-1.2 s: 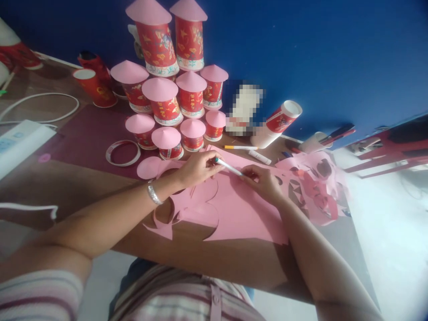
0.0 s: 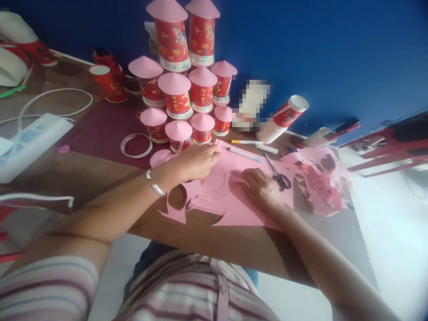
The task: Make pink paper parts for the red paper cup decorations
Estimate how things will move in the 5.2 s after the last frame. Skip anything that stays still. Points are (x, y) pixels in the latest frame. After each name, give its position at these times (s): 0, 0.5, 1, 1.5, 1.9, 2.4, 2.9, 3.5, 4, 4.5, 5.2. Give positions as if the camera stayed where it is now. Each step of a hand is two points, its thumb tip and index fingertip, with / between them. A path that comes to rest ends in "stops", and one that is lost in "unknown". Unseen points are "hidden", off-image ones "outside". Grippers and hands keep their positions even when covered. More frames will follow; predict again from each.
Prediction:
pink paper scrap with circular holes: (186, 191) (185, 192) (185, 186) (197, 164) (198, 159) (197, 157) stops
left hand: (207, 162)/(212, 162) (206, 157)/(210, 161) (208, 156)/(213, 158) (221, 152)/(225, 154) (213, 153)/(218, 156) (209, 166)/(211, 168) (218, 166)/(223, 160) (213, 168)/(219, 163) (221, 171)/(224, 174) (216, 166)/(221, 168) (219, 166)/(221, 170)
right hand: (241, 181)/(236, 179) (250, 174)/(243, 171) (257, 169)/(252, 164) (256, 170)/(252, 169) (248, 176)/(242, 172) (236, 181)/(230, 170) (236, 181)/(229, 169) (247, 172)/(239, 167) (251, 156)/(247, 153) (252, 156)/(246, 152) (248, 157)/(243, 154)

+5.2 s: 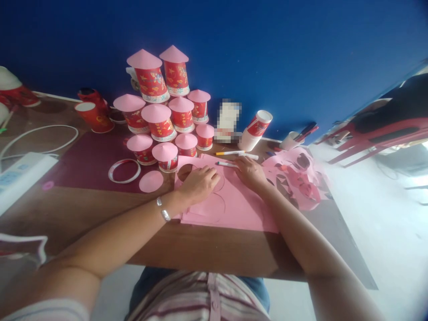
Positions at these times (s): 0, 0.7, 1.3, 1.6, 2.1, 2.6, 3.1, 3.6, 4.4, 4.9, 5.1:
white marker with teal end: (230, 165) (230, 165) (230, 165) (230, 165) (230, 165) (230, 165) (230, 165) (229, 165) (250, 139) (245, 153) (242, 155)
light blue marker cap: (246, 168) (246, 168) (246, 168) (246, 168) (246, 168) (246, 168) hidden hidden (239, 156) (231, 157) (227, 157)
small red paper cup: (260, 123) (260, 123) (257, 127) (256, 125) (258, 126) (254, 142) (215, 180) stops
left hand: (209, 179)/(211, 183) (218, 175)/(222, 173) (252, 151)/(251, 137) (255, 140)/(245, 127) (255, 141)/(251, 130) (229, 153)/(230, 144) (202, 165)/(208, 161) (203, 165)/(209, 164) (229, 150)/(225, 148) (234, 158)/(229, 157) (233, 159)/(226, 158)
right hand: (235, 166)/(230, 164) (254, 121)/(265, 100) (252, 123)/(253, 111) (252, 123)/(253, 111) (253, 122)/(254, 111) (252, 144)/(249, 121) (216, 186)/(212, 162) (239, 171)/(231, 166) (241, 146)/(240, 148) (236, 152)/(235, 154) (235, 153)/(231, 155)

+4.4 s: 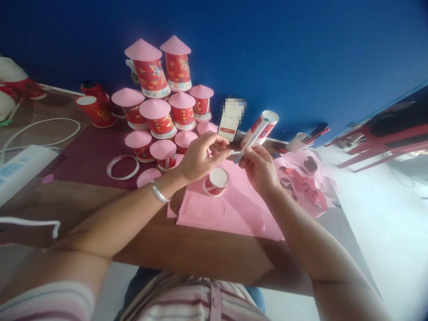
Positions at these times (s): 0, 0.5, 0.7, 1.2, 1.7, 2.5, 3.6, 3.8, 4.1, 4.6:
white marker with teal end: (253, 139) (247, 154) (243, 156) (240, 157) (239, 159) (237, 159) (260, 155) (260, 153) (261, 154) (253, 156)
light blue marker cap: (240, 157) (232, 158) (228, 157) (225, 160) (223, 161) (224, 161) (236, 153) (232, 153) stops
left hand: (230, 150)/(226, 148) (235, 159)/(230, 157) (234, 160)/(227, 158) (234, 163)/(225, 162) (229, 162)/(222, 163) (227, 162)/(222, 162) (230, 156)/(230, 157) (228, 155)/(232, 156) (227, 155)/(233, 158) (233, 193)/(231, 167)
right hand: (243, 146)/(242, 149) (238, 153)/(236, 155) (236, 154)/(232, 155) (236, 154)/(229, 157) (234, 154)/(228, 159) (234, 154)/(231, 159) (261, 142)/(254, 150) (256, 144)/(251, 151) (257, 144)/(252, 151) (248, 150)/(242, 150)

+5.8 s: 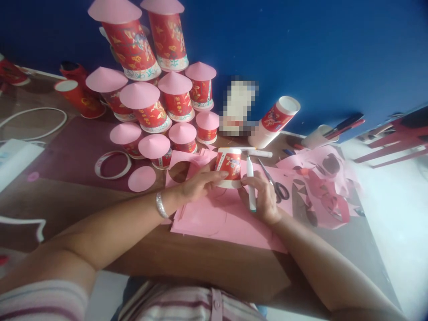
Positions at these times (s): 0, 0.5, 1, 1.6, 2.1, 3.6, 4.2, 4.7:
white marker with teal end: (251, 185) (259, 214) (268, 213) (262, 218) (261, 218) (259, 215) (259, 218) (258, 220)
left hand: (229, 172)/(231, 166) (228, 164)/(229, 160) (230, 163)/(232, 161) (231, 168)/(233, 162) (234, 169)/(229, 164) stops
right hand: (242, 183)/(239, 176) (242, 208)/(232, 203) (241, 197)/(243, 199) (235, 197)/(236, 201) (235, 197)/(235, 203) (237, 194)/(236, 199) (236, 195)/(234, 201) (236, 197)/(235, 204)

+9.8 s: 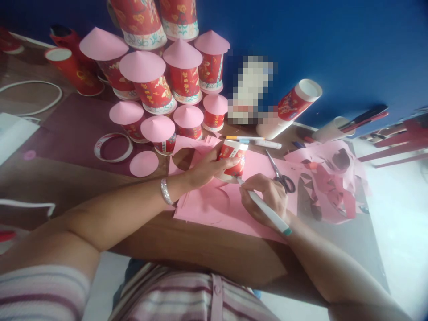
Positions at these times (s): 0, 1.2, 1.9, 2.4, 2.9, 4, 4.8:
right hand: (244, 185)/(242, 192) (244, 185)/(243, 195) (244, 185)/(243, 194) (243, 185)/(241, 193) (243, 184)/(242, 191) (244, 183)/(239, 190) (245, 178)/(245, 184)

